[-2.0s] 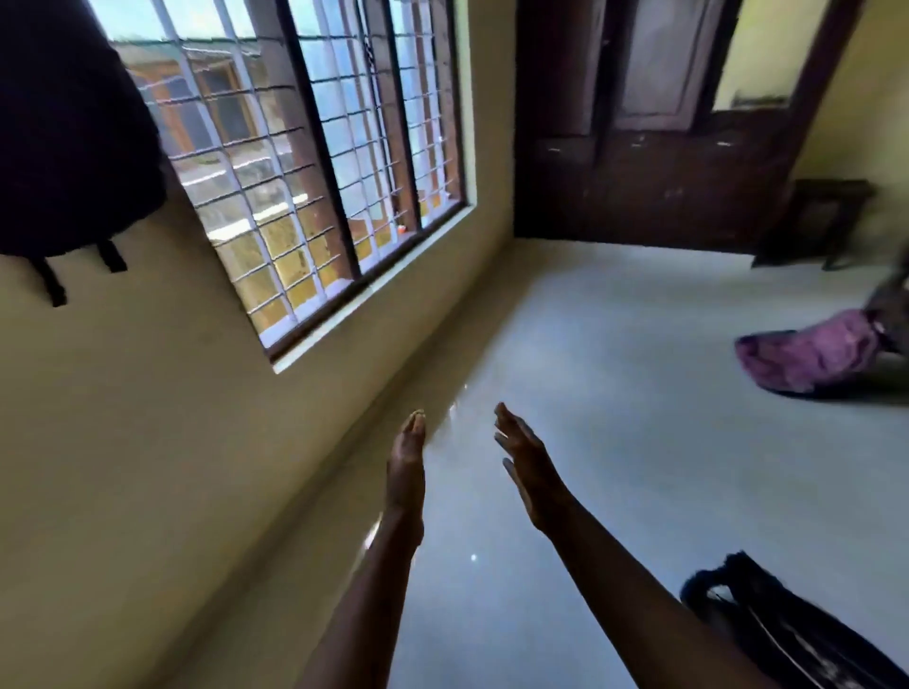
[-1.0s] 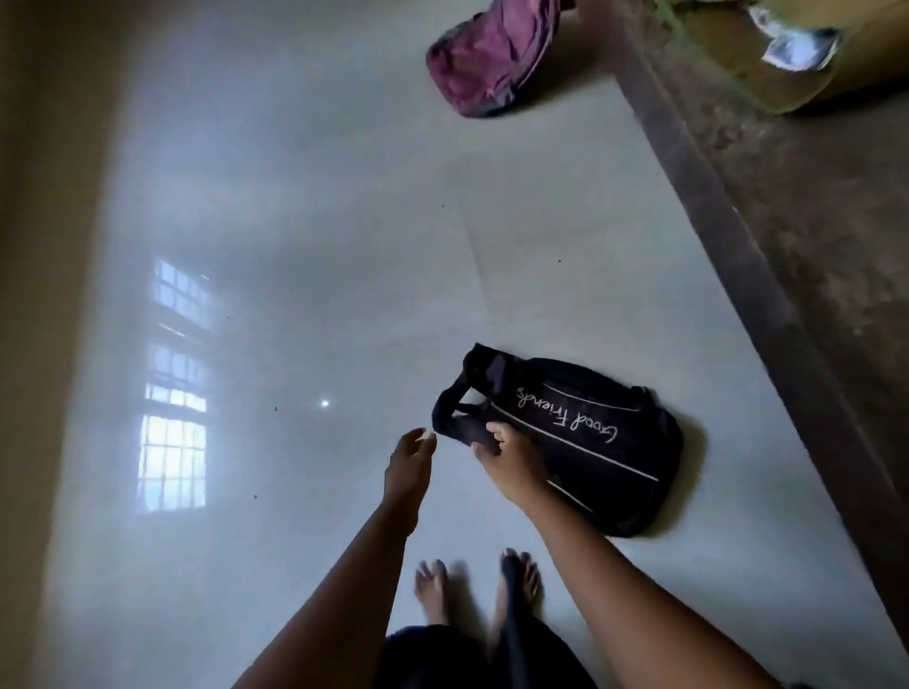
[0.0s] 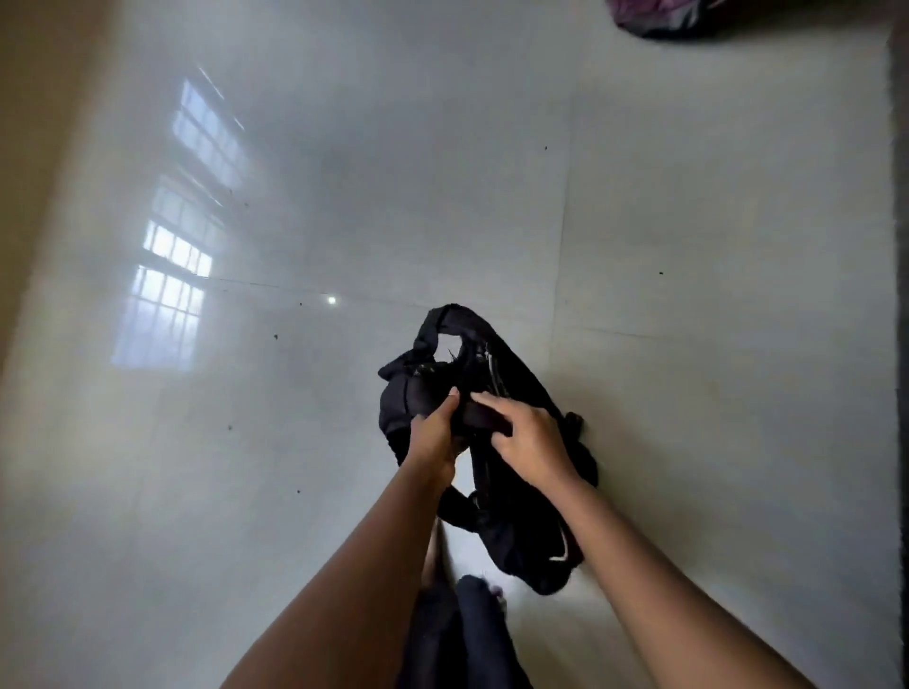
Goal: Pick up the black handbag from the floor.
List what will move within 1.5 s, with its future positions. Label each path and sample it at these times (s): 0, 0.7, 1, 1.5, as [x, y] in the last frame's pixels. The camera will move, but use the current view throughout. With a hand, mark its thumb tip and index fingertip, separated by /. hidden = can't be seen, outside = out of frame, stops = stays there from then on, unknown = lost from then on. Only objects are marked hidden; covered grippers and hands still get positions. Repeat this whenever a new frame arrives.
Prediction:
black "Good Friends" handbag: [497, 462] outside outside outside
left hand: [462, 393]/[469, 402] outside outside outside
right hand: [499, 440]/[472, 396] outside outside outside

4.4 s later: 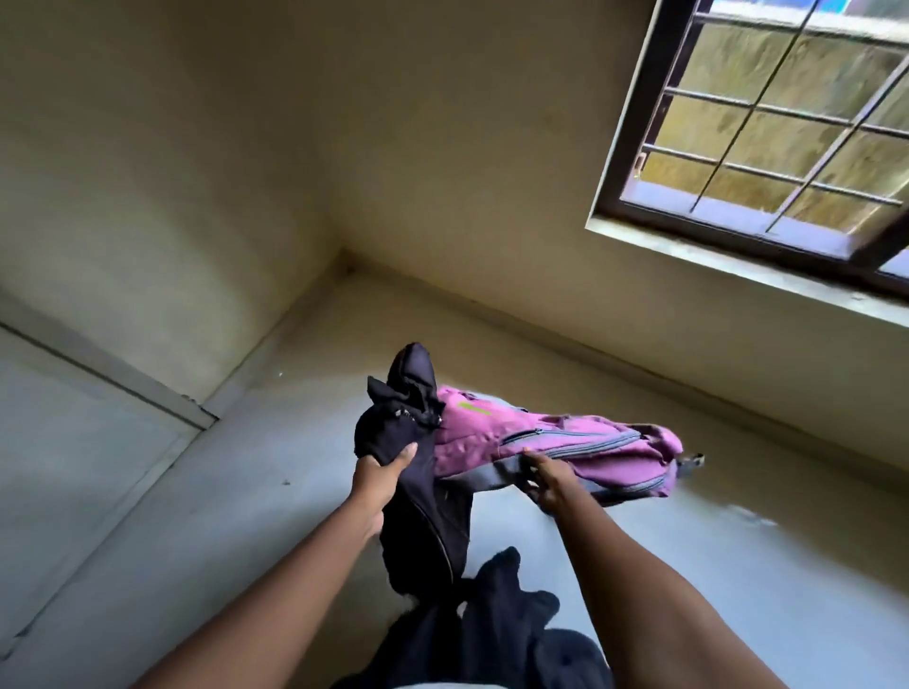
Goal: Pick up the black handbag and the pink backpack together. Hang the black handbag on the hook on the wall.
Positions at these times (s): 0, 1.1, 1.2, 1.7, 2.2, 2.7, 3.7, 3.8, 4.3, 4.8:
black "Good Friends" handbag: [416, 490] [390, 432] [404, 439] [445, 419] [327, 332] [266, 174] outside outside outside outside
pink Nike backpack: [551, 452] [527, 465] stops
left hand: [415, 445]/[409, 459] [357, 407]/[341, 391] [370, 414]/[347, 390] [337, 315]/[344, 331] [243, 152]/[260, 154] outside outside outside unknown
right hand: [518, 453]/[523, 455] [388, 370]/[395, 377] [376, 385]/[384, 393] [349, 321]/[349, 307] [289, 175]/[294, 172] outside outside outside unknown

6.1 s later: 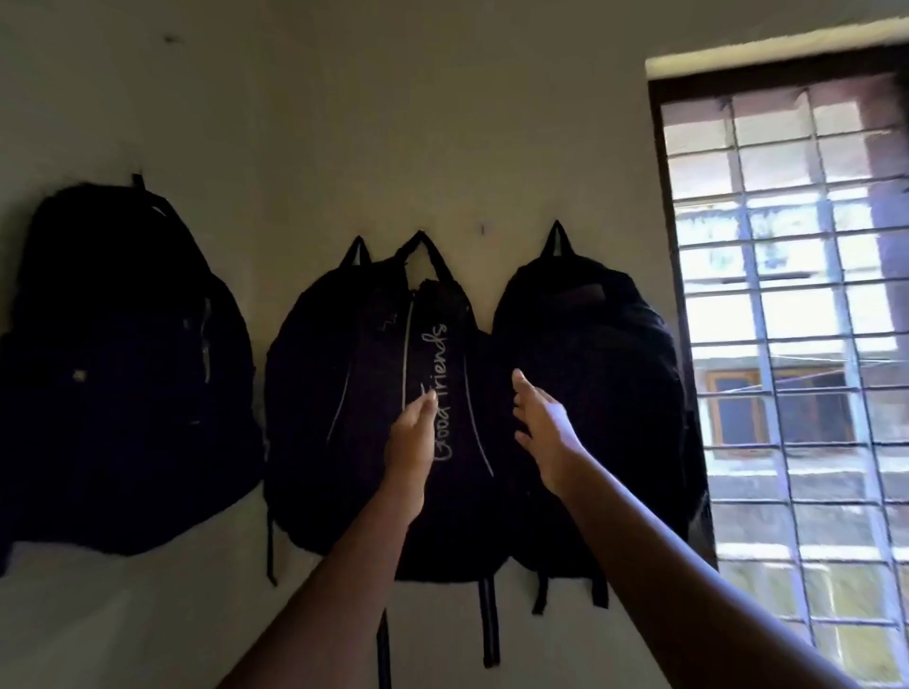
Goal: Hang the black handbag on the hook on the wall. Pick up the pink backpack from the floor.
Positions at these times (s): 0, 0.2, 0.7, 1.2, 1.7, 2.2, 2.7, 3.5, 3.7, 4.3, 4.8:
left hand: [435, 393]/[434, 392] [486, 501]/[480, 497] outside unknown
right hand: [510, 371]/[509, 382] [602, 486]/[587, 490] outside unknown

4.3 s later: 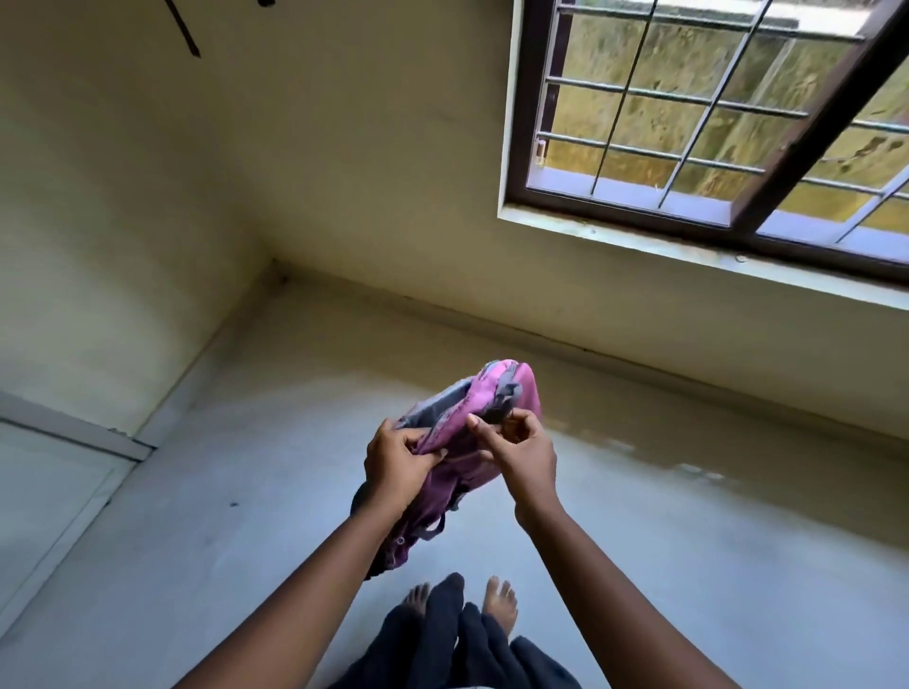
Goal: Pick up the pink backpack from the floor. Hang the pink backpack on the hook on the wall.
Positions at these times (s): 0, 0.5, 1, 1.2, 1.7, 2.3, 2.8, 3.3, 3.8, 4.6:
pink Nike backpack: [447, 455] [404, 488] [317, 371] [282, 319] [246, 227] [192, 25] outside outside outside outside
left hand: [443, 450]/[438, 431] [393, 457]/[385, 418] [328, 297]/[339, 288] [299, 250]/[307, 250] [200, 151]/[210, 150] outside outside unknown
right hand: [468, 416]/[487, 421] [411, 405]/[410, 414] [325, 298]/[343, 319] [305, 244]/[317, 265] [226, 150]/[231, 171] outside outside unknown

